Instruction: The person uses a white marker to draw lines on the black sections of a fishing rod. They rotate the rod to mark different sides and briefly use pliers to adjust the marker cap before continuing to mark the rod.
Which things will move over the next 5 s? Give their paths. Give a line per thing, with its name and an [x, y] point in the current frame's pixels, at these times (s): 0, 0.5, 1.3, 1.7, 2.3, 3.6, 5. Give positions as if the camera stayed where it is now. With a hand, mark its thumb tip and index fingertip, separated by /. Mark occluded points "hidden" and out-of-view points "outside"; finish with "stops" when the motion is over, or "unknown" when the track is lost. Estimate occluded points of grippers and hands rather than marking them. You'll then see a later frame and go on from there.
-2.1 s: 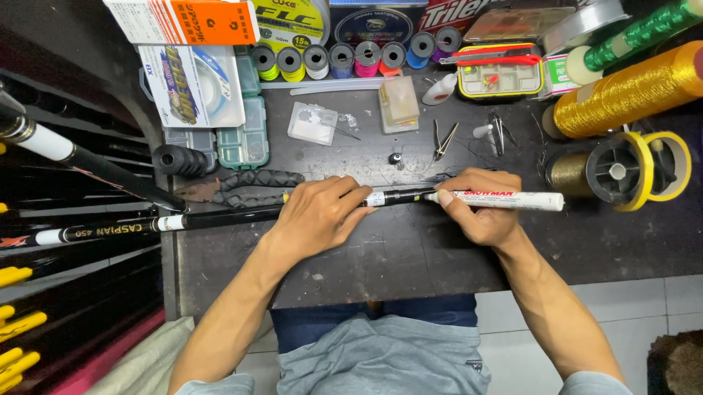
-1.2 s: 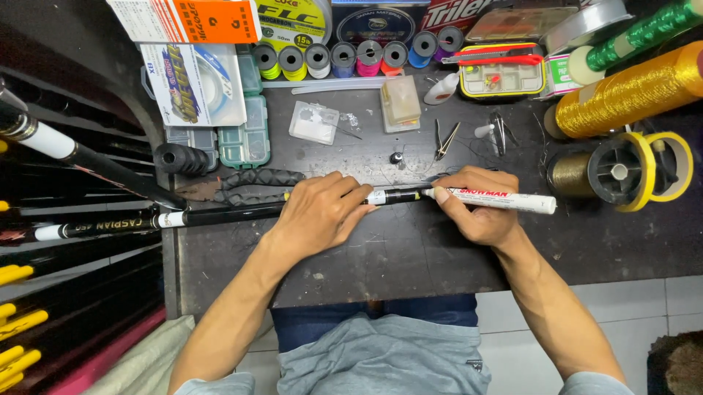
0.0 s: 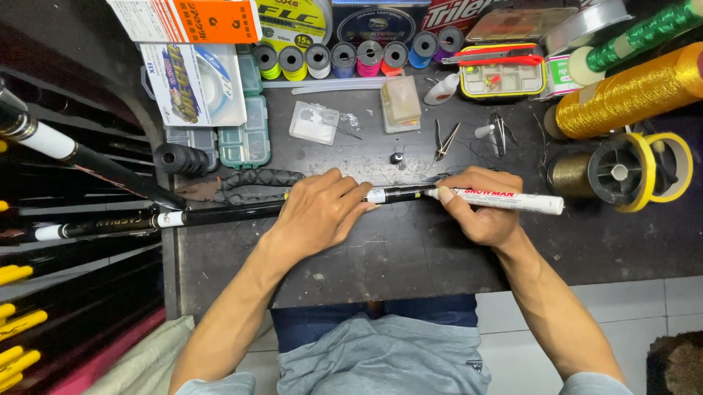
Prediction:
white Snowman marker: [497, 199] [492, 200] [490, 201] [492, 203] [491, 199] [488, 203] [522, 222]
right hand: [440, 187]/[439, 193] [438, 191]/[438, 199] [435, 188]/[432, 195] [437, 192]/[435, 198] [437, 186]/[436, 192] [434, 192]/[431, 197] [482, 207]/[491, 187]

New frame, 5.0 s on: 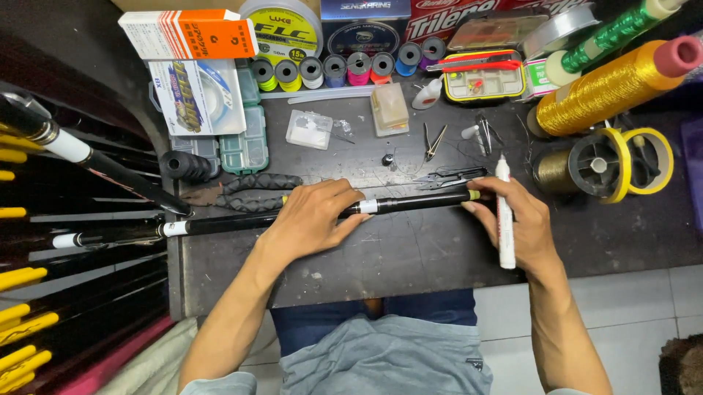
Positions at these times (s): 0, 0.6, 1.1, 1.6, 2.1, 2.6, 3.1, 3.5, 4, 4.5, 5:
white Snowman marker: [505, 214] [478, 214] [474, 215] [475, 214] [532, 203] [508, 180] [504, 186] [501, 190] stops
left hand: [363, 217]/[362, 203] [362, 219]/[360, 204] [376, 229]/[378, 195] [418, 215]/[414, 197] [413, 202]/[410, 193] [415, 188]/[406, 181] [415, 190]/[406, 183] stops
right hand: [467, 202]/[475, 182] [445, 203]/[445, 187] [443, 205]/[441, 193] [441, 203]/[439, 192] [492, 191]/[499, 168] [458, 171]/[445, 157] [446, 180]/[445, 174] [444, 183]/[440, 176] [446, 180]/[446, 181] [443, 180]/[447, 188] [443, 180]/[446, 189]

